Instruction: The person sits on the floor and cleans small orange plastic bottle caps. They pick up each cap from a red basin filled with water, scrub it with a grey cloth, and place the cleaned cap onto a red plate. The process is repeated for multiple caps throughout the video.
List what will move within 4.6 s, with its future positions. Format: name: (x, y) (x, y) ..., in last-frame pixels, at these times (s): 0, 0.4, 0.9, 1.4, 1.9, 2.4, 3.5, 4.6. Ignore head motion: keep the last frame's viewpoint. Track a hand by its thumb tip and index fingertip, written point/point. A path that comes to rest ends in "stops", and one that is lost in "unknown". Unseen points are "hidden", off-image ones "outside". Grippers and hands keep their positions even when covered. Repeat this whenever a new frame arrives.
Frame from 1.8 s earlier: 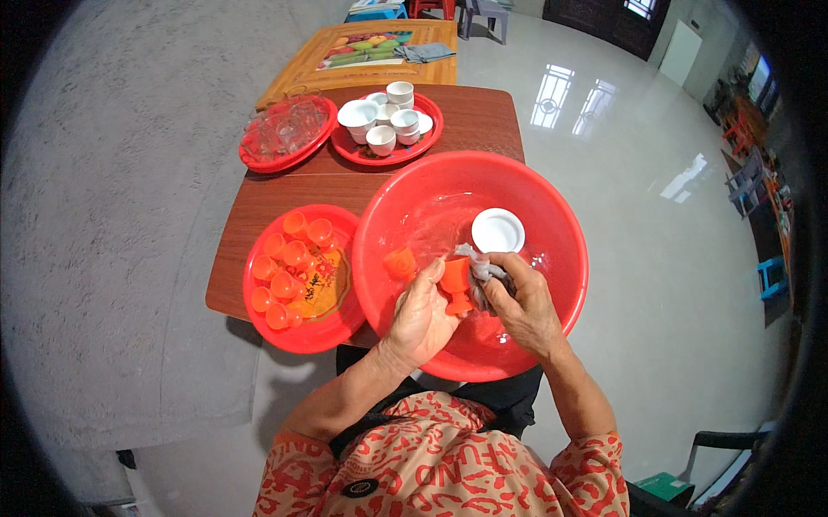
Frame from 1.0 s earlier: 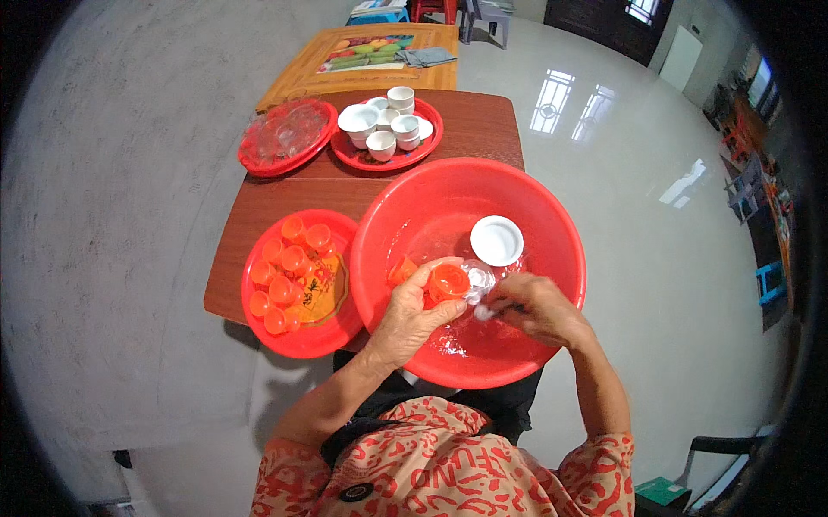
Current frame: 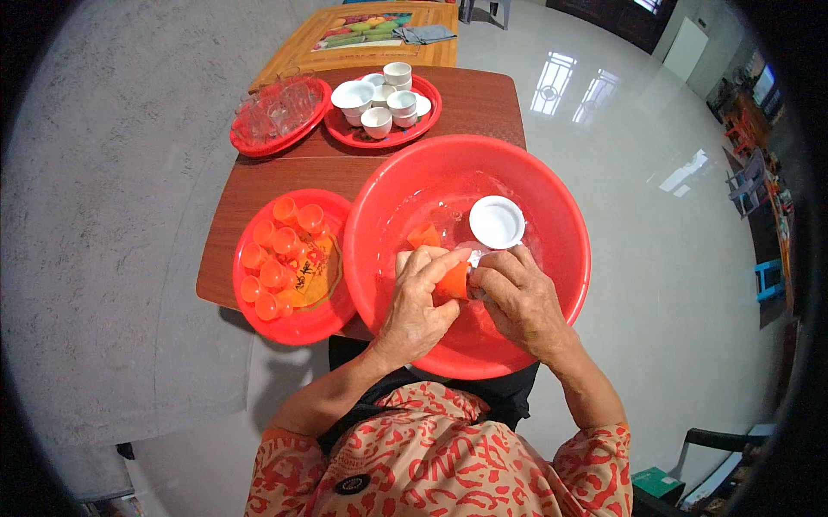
small orange plastic stemmed cup: (453, 280) (451, 273) (451, 282) (452, 273) (451, 271) (468, 292) (437, 226) (432, 250)
grey cloth: (476, 287) (494, 307) (476, 289) (505, 264) (500, 293) (478, 266) (451, 258) (475, 304)
left hand: (452, 301)/(465, 253) (463, 295)/(464, 250) (454, 299)/(463, 256) (467, 294)/(461, 254) (450, 292)/(433, 227) (454, 298)/(452, 220) (408, 229)/(449, 232) (423, 239)/(436, 230)
right hand: (484, 290)/(479, 279) (506, 308)/(495, 298) (485, 294)/(477, 278) (511, 272)/(509, 257) (488, 315)/(486, 280) (485, 265)/(479, 252) (455, 277)/(449, 250) (488, 317)/(481, 308)

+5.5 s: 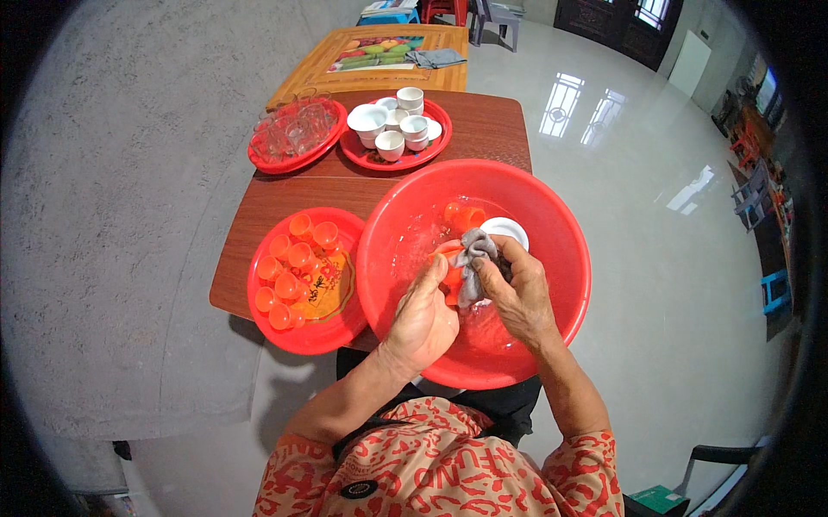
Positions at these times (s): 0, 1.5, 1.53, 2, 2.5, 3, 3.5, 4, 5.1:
small orange plastic stemmed cup: (449, 271) (457, 286) (460, 289) (464, 292) (465, 292) (323, 320) (317, 299) (319, 300) (305, 306)
grey cloth: (476, 258) (490, 319) stops
left hand: (433, 254)/(463, 240) (476, 313)/(458, 268) (478, 315)/(460, 270) (451, 307)/(468, 279) (471, 311)/(455, 270) (342, 332)/(305, 314) (330, 314)/(300, 293) (332, 317)/(300, 296) (324, 306)/(306, 284)
right hand: (477, 263)/(477, 250) (495, 320)/(498, 262) (491, 325)/(494, 264) (483, 324)/(491, 264) (474, 314)/(477, 259) (374, 345)/(360, 307) (336, 334)/(341, 295) (335, 335)/(338, 298) (478, 319)/(474, 300)

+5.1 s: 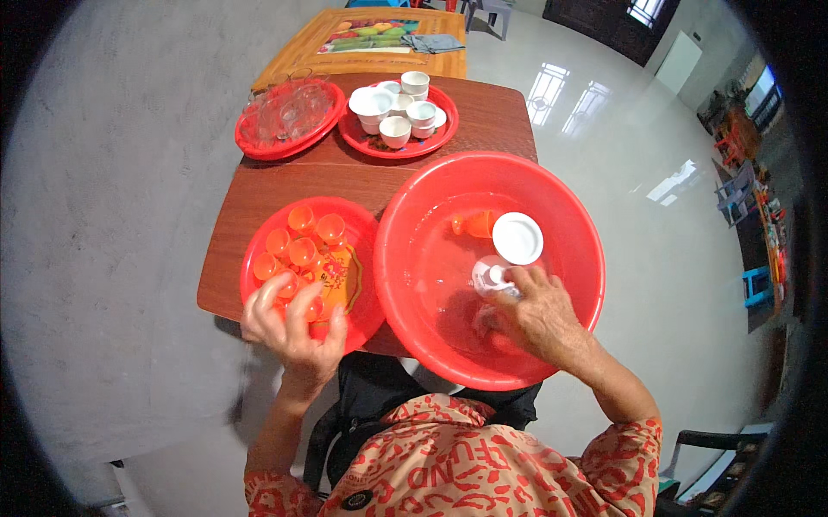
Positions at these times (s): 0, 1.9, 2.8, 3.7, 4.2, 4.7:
small orange plastic stemmed cup: (476, 225) hidden (457, 247) (454, 255) (469, 272) (476, 256)
grey cloth: (489, 318) (473, 247) (471, 267) (486, 241) (493, 254) (509, 308)
left hand: (337, 307)/(319, 285) (447, 218)/(477, 224) (442, 218)/(462, 226) (449, 232)/(474, 229) (460, 239)/(484, 234) (460, 229)/(482, 236)
right hand: (497, 316)/(492, 297) (477, 265)/(481, 244) (482, 270)/(483, 266) (484, 245)/(498, 231) (502, 269)/(507, 237) (518, 311)/(510, 293)

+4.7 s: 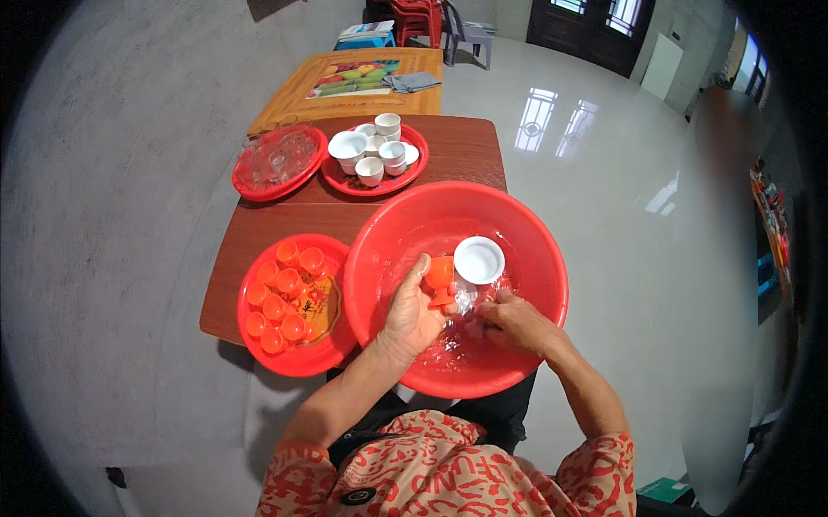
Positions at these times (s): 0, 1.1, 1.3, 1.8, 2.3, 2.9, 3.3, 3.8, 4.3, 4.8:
small orange plastic stemmed cup: (440, 278) (447, 283) (447, 286) (455, 296) (460, 300) (445, 280) (446, 281) (447, 299) (445, 282) (443, 288)
grey cloth: (481, 326) (482, 333) (490, 281) (490, 298) (498, 306) (487, 313) (471, 307) (472, 272) (484, 295) (490, 301)
left hand: (420, 253)/(444, 259) (435, 264)/(450, 259) (432, 263)/(449, 262) (458, 274)/(460, 286) (477, 292)/(464, 284) (436, 271)/(442, 267) (436, 271)/(450, 270) (443, 275)/(458, 266) (427, 268)/(450, 264) (433, 270)/(451, 266)
right hand: (489, 328)/(481, 311) (495, 332)/(485, 322) (492, 304)/(485, 279) (490, 313)/(491, 279) (485, 318)/(486, 299) (500, 315)/(491, 302) (471, 322)/(461, 286) (479, 272)/(475, 244) (493, 319)/(490, 299) (492, 323)/(483, 281)

